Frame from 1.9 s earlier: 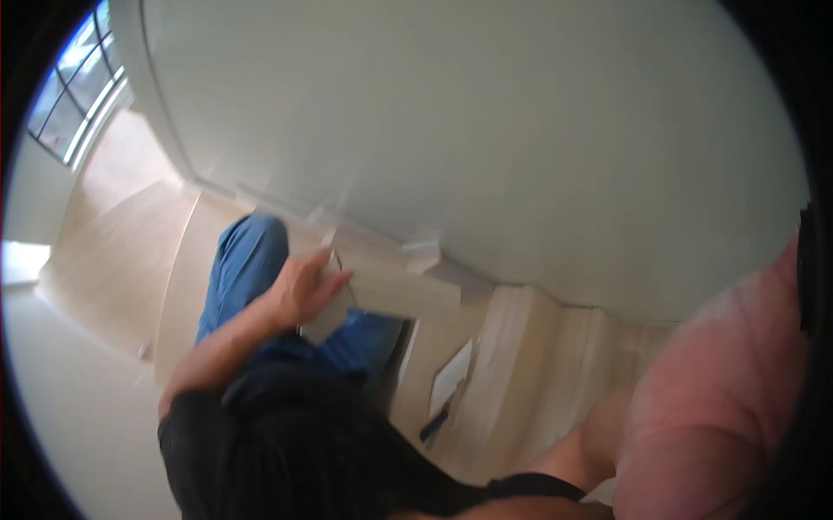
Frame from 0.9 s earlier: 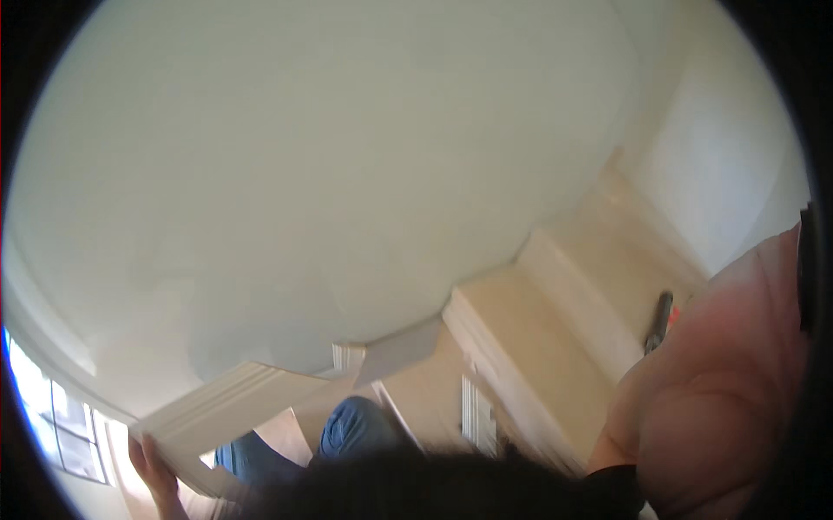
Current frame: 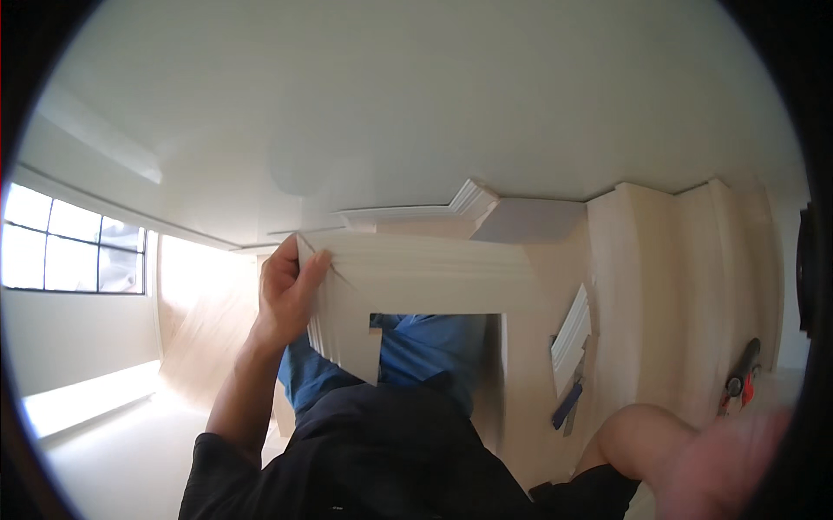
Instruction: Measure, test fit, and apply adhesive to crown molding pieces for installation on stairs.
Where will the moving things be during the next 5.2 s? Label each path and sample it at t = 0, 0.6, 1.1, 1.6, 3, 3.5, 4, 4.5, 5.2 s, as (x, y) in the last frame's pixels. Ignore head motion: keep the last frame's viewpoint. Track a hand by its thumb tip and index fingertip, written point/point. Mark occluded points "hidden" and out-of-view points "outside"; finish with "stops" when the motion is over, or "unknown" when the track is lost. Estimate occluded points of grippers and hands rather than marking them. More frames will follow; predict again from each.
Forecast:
white L-shaped mitered molding: (377, 279) (367, 245) (418, 283) (421, 313) (419, 312) (432, 319) (432, 324) (438, 323) (425, 321)
left hand: (318, 247)/(328, 241) (301, 215)/(310, 213) (379, 239)/(384, 237) (399, 276)/(398, 269) (405, 277)/(401, 266) (408, 284)/(403, 275) (406, 289)/(401, 275) (419, 314)/(404, 279) (425, 309)/(409, 275)

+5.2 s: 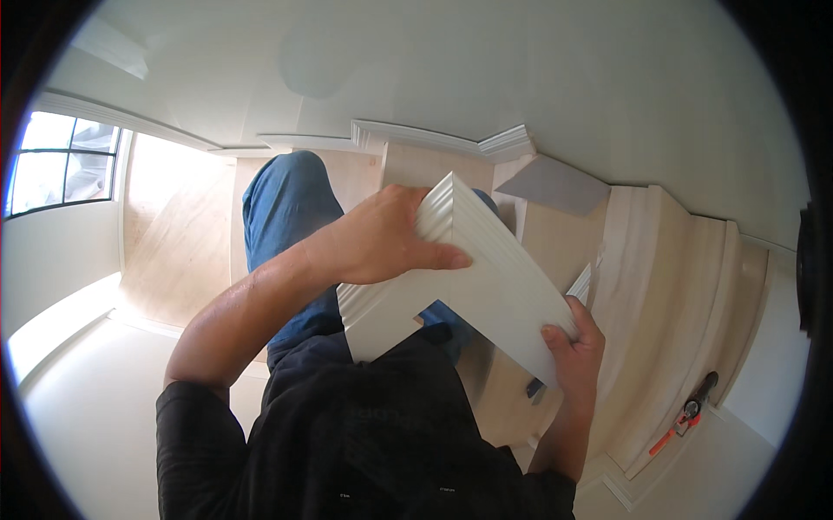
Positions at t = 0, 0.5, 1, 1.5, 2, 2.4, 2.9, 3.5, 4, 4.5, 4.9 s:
white L-shaped mitered molding: (453, 273) (453, 276) (452, 280) (473, 292) (496, 279) (502, 317) (495, 356) (496, 365) (490, 365) (548, 359) (571, 344)
left hand: (474, 267)/(446, 217) (468, 267)/(449, 221) (472, 273)/(450, 224) (481, 287)/(455, 258) (495, 311)/(478, 264) (486, 334)/(482, 295) (473, 360)/(476, 335) (462, 365)/(476, 341) (455, 366)/(473, 342) (427, 353)/(459, 336) (531, 358)/(548, 321)
right hand: (540, 326)/(555, 299) (540, 327)/(556, 299) (539, 332)/(556, 304) (545, 348)/(563, 318) (537, 338)/(557, 315) (549, 321)/(560, 289) (515, 367)/(519, 348) (506, 386)/(513, 367) (493, 382)/(512, 365) (492, 408)/(525, 397) (592, 372)/(615, 357)

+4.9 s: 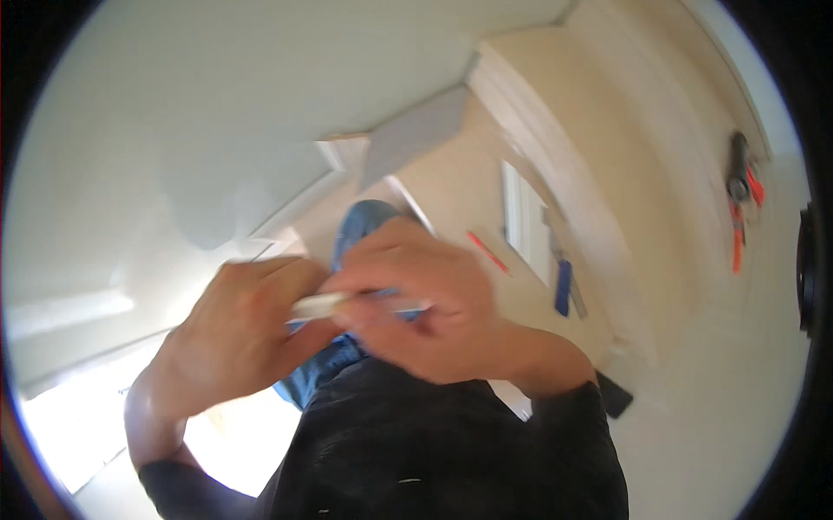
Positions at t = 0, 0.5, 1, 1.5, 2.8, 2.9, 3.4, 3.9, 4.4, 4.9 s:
white L-shaped mitered molding: (320, 305) (349, 280) (346, 303) (340, 307) (339, 310) (340, 312) (337, 323) (338, 334) (348, 332) (339, 342)
left hand: (336, 330)/(319, 296) (362, 310)/(341, 278) (361, 330)/(342, 300) (360, 333)/(338, 302) (351, 325)/(325, 303) (351, 326)/(326, 305) (348, 340)/(321, 321) (355, 345)/(326, 326) (349, 345)/(331, 325) (344, 350)/(335, 328)
right hand: (344, 316)/(334, 292) (365, 275)/(353, 256) (355, 301)/(349, 281) (349, 303)/(340, 285) (347, 305)/(340, 289) (347, 307)/(340, 293) (346, 328)/(336, 310) (349, 328)/(339, 318) (354, 334)/(340, 318) (352, 339)/(340, 325)

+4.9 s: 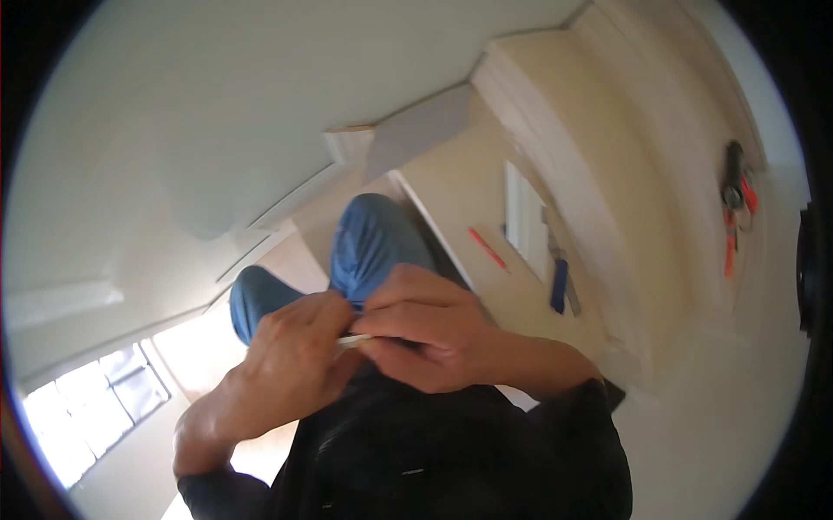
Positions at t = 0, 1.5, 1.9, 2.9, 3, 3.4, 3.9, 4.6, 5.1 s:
white L-shaped mitered molding: (353, 341) (373, 312) (381, 323) (389, 368) (384, 375) (387, 376) (392, 373) stops
small white glue bottle: hidden (597, 349) (595, 342) (477, 323) (442, 364) (435, 394) (437, 390) (432, 390) (417, 387)
left hand: (355, 348)/(347, 326) (339, 320)/(324, 313) (358, 337)/(346, 325) (365, 396)/(360, 386) (368, 407)/(361, 398) (373, 415)/(366, 407) (373, 414)/(368, 404) (374, 409)/(371, 396) (382, 405)/(375, 390)
right hand: (368, 338)/(358, 325) (592, 335)/(590, 345) (591, 344)/(597, 336) (454, 323)/(455, 294) (425, 349)/(410, 332) (433, 373)/(415, 371) (448, 388)/(407, 382) (454, 386)/(416, 385) (450, 381)/(409, 380)

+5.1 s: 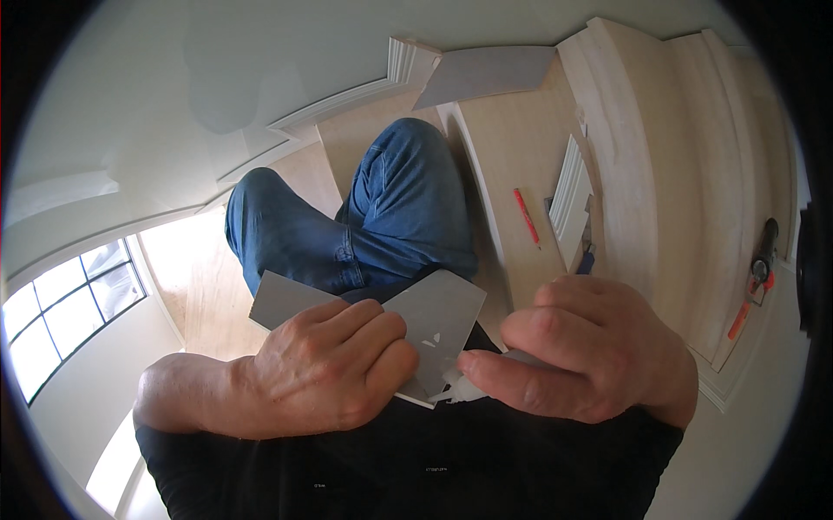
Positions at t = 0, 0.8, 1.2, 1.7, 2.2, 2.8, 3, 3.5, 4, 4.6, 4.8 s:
white L-shaped mitered molding: (419, 330) (419, 327) (417, 327) (415, 325) (414, 324) (418, 320) (418, 309) (404, 266) (396, 238) (381, 184) (377, 181)
small white glue bottle: (482, 377) (478, 367) (542, 323) (587, 251) (545, 225) (548, 201) stops
left hand: (394, 367)/(396, 352) (395, 365)/(393, 354) (393, 367)/(391, 352) (375, 371)/(383, 359) (364, 368)/(382, 343) (374, 354)/(387, 342) (373, 326)/(384, 311) (396, 286)/(380, 259) (387, 261)/(371, 229) (391, 210)/(371, 167) (388, 208)/(370, 168)
right hand: (500, 368)/(469, 363) (499, 365)/(468, 358) (530, 322)/(534, 296) (571, 263)/(582, 240) (535, 228)/(548, 215) (564, 236)/(587, 225) (472, 303)/(495, 257) (413, 274)/(431, 258) (408, 254)/(426, 243) (401, 212)/(418, 201) (398, 209)/(418, 201)

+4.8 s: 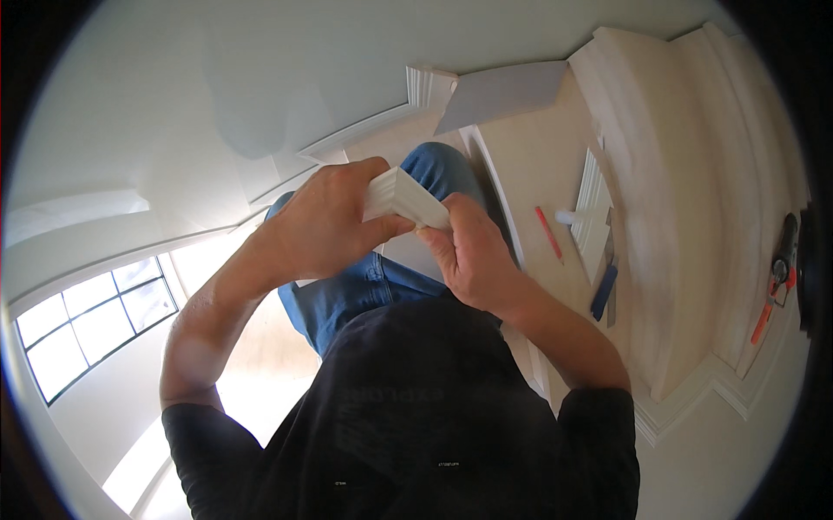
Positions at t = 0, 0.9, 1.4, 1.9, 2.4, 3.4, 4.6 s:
white L-shaped mitered molding: (401, 207) (396, 206) (393, 204) (392, 209) (389, 207) (390, 211) (368, 208)
left hand: (411, 232)/(394, 195) (398, 223)/(383, 194) (404, 228)/(385, 191) (401, 221)/(382, 183) (400, 220)/(381, 183) (401, 225)/(382, 186) (382, 193)/(369, 165)
right hand: (421, 233)/(440, 224) (416, 231)/(432, 221) (415, 231)/(431, 220) (392, 256)/(426, 214) (391, 254)/(424, 207) (392, 257)/(423, 212) (382, 243)/(424, 171)

